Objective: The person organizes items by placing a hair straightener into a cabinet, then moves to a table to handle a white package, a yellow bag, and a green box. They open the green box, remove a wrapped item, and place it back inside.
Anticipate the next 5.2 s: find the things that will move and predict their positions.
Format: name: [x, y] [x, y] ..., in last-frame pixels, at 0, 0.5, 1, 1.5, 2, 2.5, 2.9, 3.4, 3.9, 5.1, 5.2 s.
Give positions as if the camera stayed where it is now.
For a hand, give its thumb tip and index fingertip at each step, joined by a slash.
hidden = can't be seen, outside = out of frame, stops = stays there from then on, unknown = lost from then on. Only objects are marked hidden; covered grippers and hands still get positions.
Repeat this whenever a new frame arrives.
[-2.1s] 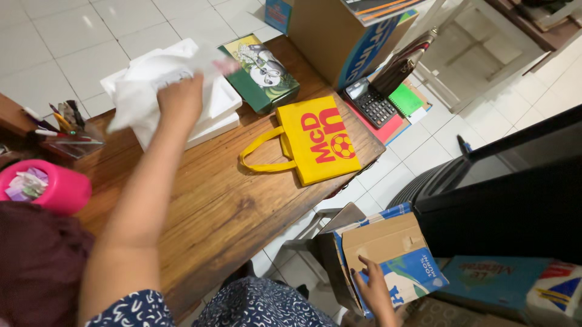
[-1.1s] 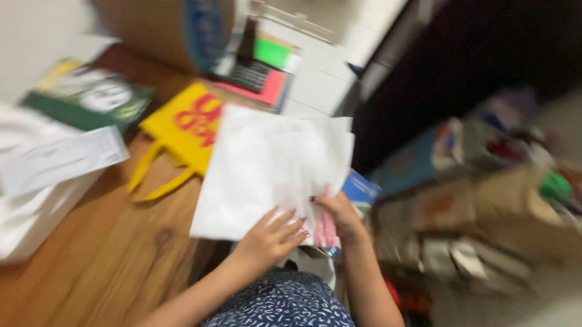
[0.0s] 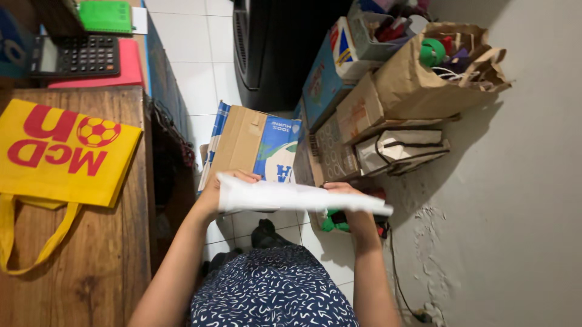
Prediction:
white foam wrapping bag with red print: [296, 197] [288, 199] [287, 219] [272, 195] [268, 196] [270, 197] [263, 200] [223, 214] [337, 122] [341, 110] [316, 101]
blue and brown cardboard box: [253, 150] [253, 150] [253, 150] [253, 150] [253, 150] [253, 150] [253, 150] [253, 150] [247, 186] [261, 162] [256, 159]
left hand: [247, 186]/[252, 181] [248, 219]/[254, 201] [247, 206]/[246, 204] [228, 200]/[230, 197] [226, 200]/[224, 195] [226, 193]/[227, 189] [220, 203]/[222, 195] [183, 227]/[185, 229] [231, 219]/[231, 209] [242, 175]/[238, 173] [260, 179]/[260, 175]
right hand: [339, 198]/[332, 192] [327, 202]/[326, 194] [329, 208]/[326, 203] [316, 200]/[314, 194] [316, 203]/[314, 195] [318, 196]/[316, 188] [314, 200]/[310, 196] [277, 191]/[272, 181] [354, 166]/[349, 177] [342, 170]/[336, 171] [325, 167]/[316, 165]

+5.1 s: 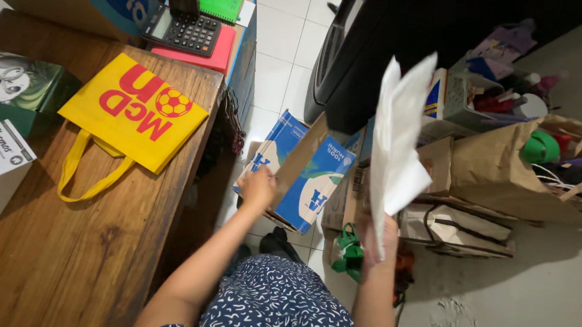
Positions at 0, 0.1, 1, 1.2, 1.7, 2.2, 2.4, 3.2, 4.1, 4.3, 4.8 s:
white foam wrapping bag with red print: [397, 150] [374, 135] [373, 171] [391, 172] [292, 170] [281, 172] [306, 188] stops
blue and brown cardboard box: [296, 173] [291, 170] [296, 178] [298, 174] [298, 184] [287, 180] [299, 183] [300, 179] [300, 179] [300, 172] [293, 171]
white instruction leaflet: [11, 150] [11, 150] [11, 150] [11, 150] [11, 150] [11, 150] [11, 150] [64, 91] [302, 175] [299, 176] hidden
left hand: [272, 178]/[269, 175] [290, 190]/[290, 186] [301, 195]/[298, 193] [292, 194]/[289, 188] [221, 147]/[213, 143] [234, 162]/[227, 151] [234, 180]/[225, 171] [131, 159]/[120, 147] [285, 182]/[280, 158] [279, 187]/[275, 163] [273, 223]/[270, 224]
right hand: [375, 208]/[368, 206] [359, 200]/[350, 195] [374, 209]/[368, 200] [376, 207]/[370, 196] [319, 186]/[320, 179] [268, 210]/[270, 186] [300, 177]/[295, 170] [288, 189]/[290, 175] [287, 211]/[292, 198] [381, 215]/[397, 208] [379, 222]/[373, 228]

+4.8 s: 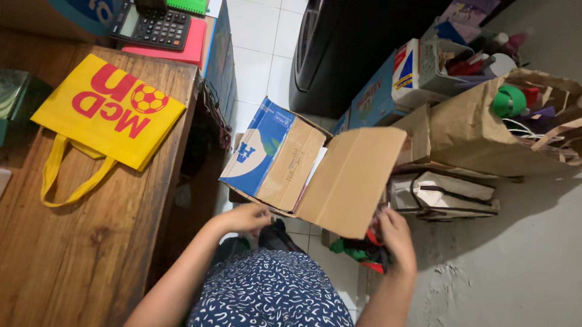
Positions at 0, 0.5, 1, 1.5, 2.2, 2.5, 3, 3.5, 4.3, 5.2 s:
blue and brown cardboard box: [291, 168] [290, 174] [289, 190] [289, 190] [286, 157] [286, 140] [282, 137] [282, 137] [284, 137] [280, 127]
left hand: [271, 222]/[268, 224] [233, 228]/[233, 226] [179, 241]/[182, 235] [181, 238]/[181, 231] [176, 188]/[168, 197] [173, 184]/[167, 195] [171, 184]/[165, 197] [172, 183]/[166, 196] [170, 183]/[165, 196] [182, 177]/[179, 185]
right hand: [379, 214]/[374, 220] [258, 193]/[259, 177] [201, 227]/[190, 217] [215, 216]/[229, 229] [329, 176]/[323, 185] [278, 178]/[278, 180] [244, 194]/[248, 198] [267, 183]/[269, 187] [298, 190]/[300, 190] [307, 183]/[312, 187]

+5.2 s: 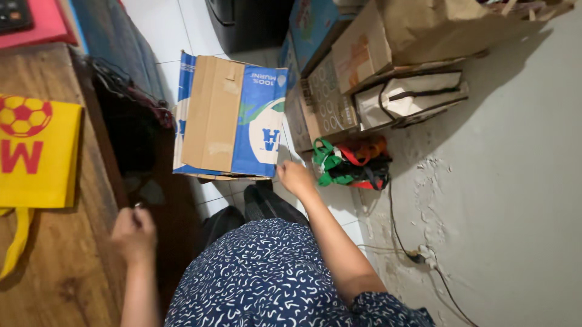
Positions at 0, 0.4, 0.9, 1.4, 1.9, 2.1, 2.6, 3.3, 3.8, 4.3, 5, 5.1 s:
blue and brown cardboard box: [230, 116] [233, 131] [228, 136] [310, 181] [368, 247] [380, 252] [410, 244] [423, 210] [475, 227] stops
KFC tote bag filled with colorful bags: [352, 163] [352, 163] [352, 163] [352, 163] [352, 163] [352, 163] [352, 163] [352, 163] [352, 163] [426, 170] [401, 165] [382, 164]
left hand: [136, 207]/[136, 217] [173, 162]/[168, 155] [176, 149]/[173, 149] [256, 159]/[251, 161] [334, 204]/[332, 204] [345, 212]/[343, 212] [368, 221]/[365, 222] [388, 201]/[387, 194] [460, 197]/[466, 171] [449, 158]/[448, 145] [440, 147]/[445, 142] [428, 155]/[433, 148]
right hand: [278, 167]/[284, 169] [278, 148]/[284, 154] [268, 151]/[274, 156] [331, 210]/[330, 216] [357, 283]/[350, 290] [369, 286]/[361, 293] [401, 269]/[397, 276] [412, 230]/[411, 237] [438, 222]/[438, 223] [443, 226]/[443, 225] stops

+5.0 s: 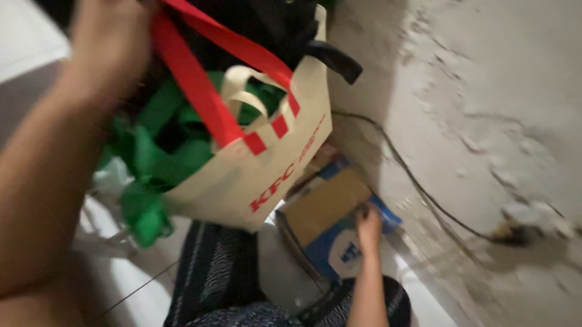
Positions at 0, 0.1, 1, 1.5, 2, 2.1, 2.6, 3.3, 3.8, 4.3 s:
KFC tote bag filled with colorful bags: [223, 118] [171, 124] [75, 136] [134, 77] stops
small brown cardboard box with red stripes: [314, 168] [314, 168] [314, 168] [329, 114] [336, 117] [335, 111] [339, 123] [343, 134] [387, 160] [377, 154]
left hand: [149, 8]/outside [65, 19]/outside [271, 179]/[276, 155] [288, 130]/[286, 118] [297, 124]/[290, 118] [309, 128]/[301, 115] [307, 112]/[307, 109] [282, 119]/[290, 107] [337, 145]/[348, 134] [345, 166]/[351, 146]
right hand: [361, 209]/[362, 202] [360, 211]/[364, 205] [367, 185]/[370, 174] [327, 153]/[322, 143] [319, 127]/[324, 126] [330, 130]/[343, 115] [350, 149]/[351, 149] [392, 191]/[384, 184] [420, 203]/[417, 195] [435, 202]/[425, 209]

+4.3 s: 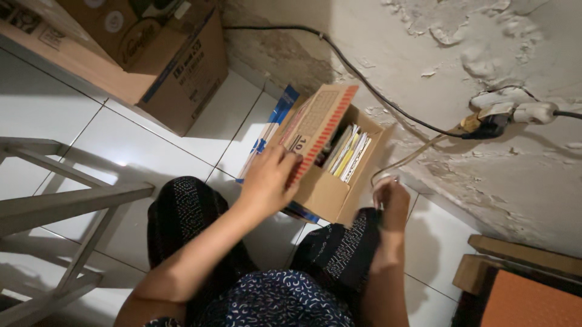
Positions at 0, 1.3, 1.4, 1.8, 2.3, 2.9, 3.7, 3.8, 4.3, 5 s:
blue and brown cardboard box: [268, 145] [243, 181] [240, 182] [244, 184] [243, 185] [215, 185] hidden hidden hidden hidden
KFC tote bag filled with colorful bags: outside outside outside outside outside outside outside outside outside [196, 252]
small brown cardboard box with red stripes: [326, 154] [272, 137] [267, 136] [262, 136] [277, 136] [279, 140] hidden hidden hidden hidden
left hand: [296, 182]/[296, 159] [231, 179]/[217, 172] [227, 176]/[214, 169] [228, 182]/[212, 174] [259, 205]/[247, 182] [262, 210]/[251, 187] unknown
right hand: [393, 182]/[385, 190] [302, 168]/[291, 173] [299, 167]/[289, 172] [300, 164]/[290, 170] [342, 130]/[332, 124] [339, 124]/[348, 117] outside outside unknown

